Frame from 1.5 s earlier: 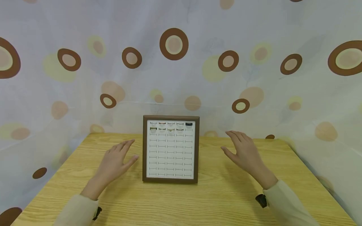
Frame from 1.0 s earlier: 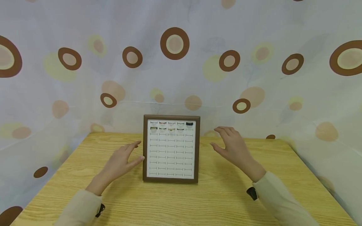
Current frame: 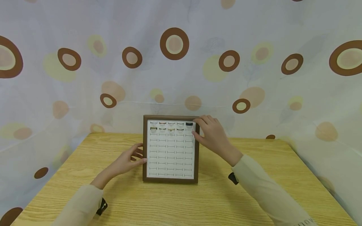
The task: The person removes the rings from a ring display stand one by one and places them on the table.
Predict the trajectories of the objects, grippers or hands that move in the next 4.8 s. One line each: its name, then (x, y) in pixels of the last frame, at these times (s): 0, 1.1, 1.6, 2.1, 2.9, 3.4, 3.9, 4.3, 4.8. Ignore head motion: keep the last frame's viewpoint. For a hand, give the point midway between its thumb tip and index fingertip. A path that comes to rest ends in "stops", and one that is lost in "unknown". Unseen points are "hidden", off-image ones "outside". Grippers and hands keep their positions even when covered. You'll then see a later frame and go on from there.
wide black ring: (189, 124) (189, 124) (189, 124) (189, 124) (190, 125) (199, 124) (209, 136) (211, 148) (212, 159)
right hand: (196, 126) (193, 125) (193, 124) (193, 124) (194, 126) (202, 126) (213, 137) (215, 150) (216, 158)

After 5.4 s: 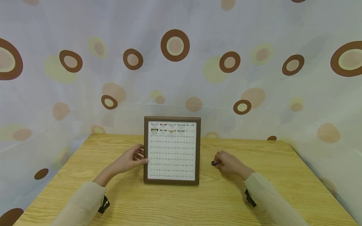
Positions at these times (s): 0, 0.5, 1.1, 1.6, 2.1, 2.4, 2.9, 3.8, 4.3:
right hand: (219, 162) (219, 163) (218, 153) (214, 142) (206, 134) (197, 133) (189, 131) (186, 130) (186, 130)

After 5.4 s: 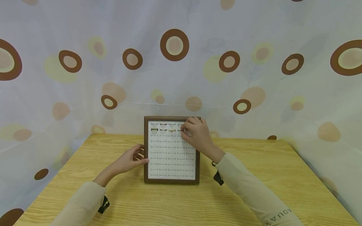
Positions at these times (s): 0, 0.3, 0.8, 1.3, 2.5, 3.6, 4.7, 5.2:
thin rose-gold ring: (182, 131) (181, 131) (184, 131) (199, 135) (222, 162) stops
right hand: (186, 130) (186, 130) (189, 131) (203, 135) (225, 161) (225, 162) (212, 136) (199, 130)

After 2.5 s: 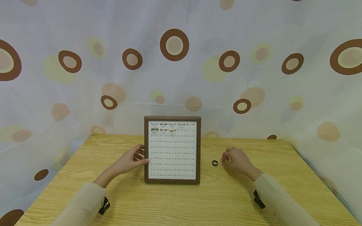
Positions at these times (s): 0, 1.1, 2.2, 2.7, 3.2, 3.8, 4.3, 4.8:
right hand: (225, 161) (226, 161) (212, 136) (199, 130) (189, 126) (186, 124) stops

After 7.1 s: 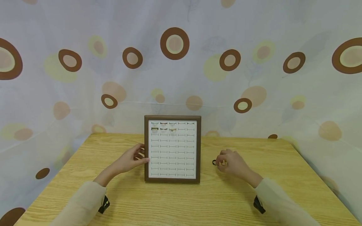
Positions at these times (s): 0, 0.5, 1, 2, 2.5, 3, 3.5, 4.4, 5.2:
right hand: (219, 164) (221, 170) (221, 169) (216, 142) (205, 130) (190, 132) (178, 132) stops

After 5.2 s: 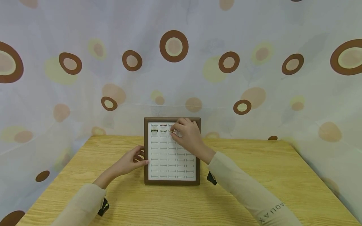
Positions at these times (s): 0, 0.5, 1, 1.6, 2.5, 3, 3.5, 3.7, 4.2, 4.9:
thin gold ring: (171, 132) (173, 134) (193, 137) (216, 156) (225, 171) stops
right hand: (175, 132) (178, 134) (196, 139) (219, 156) (227, 171) (227, 171) (227, 170) (227, 165) (220, 150) (203, 133)

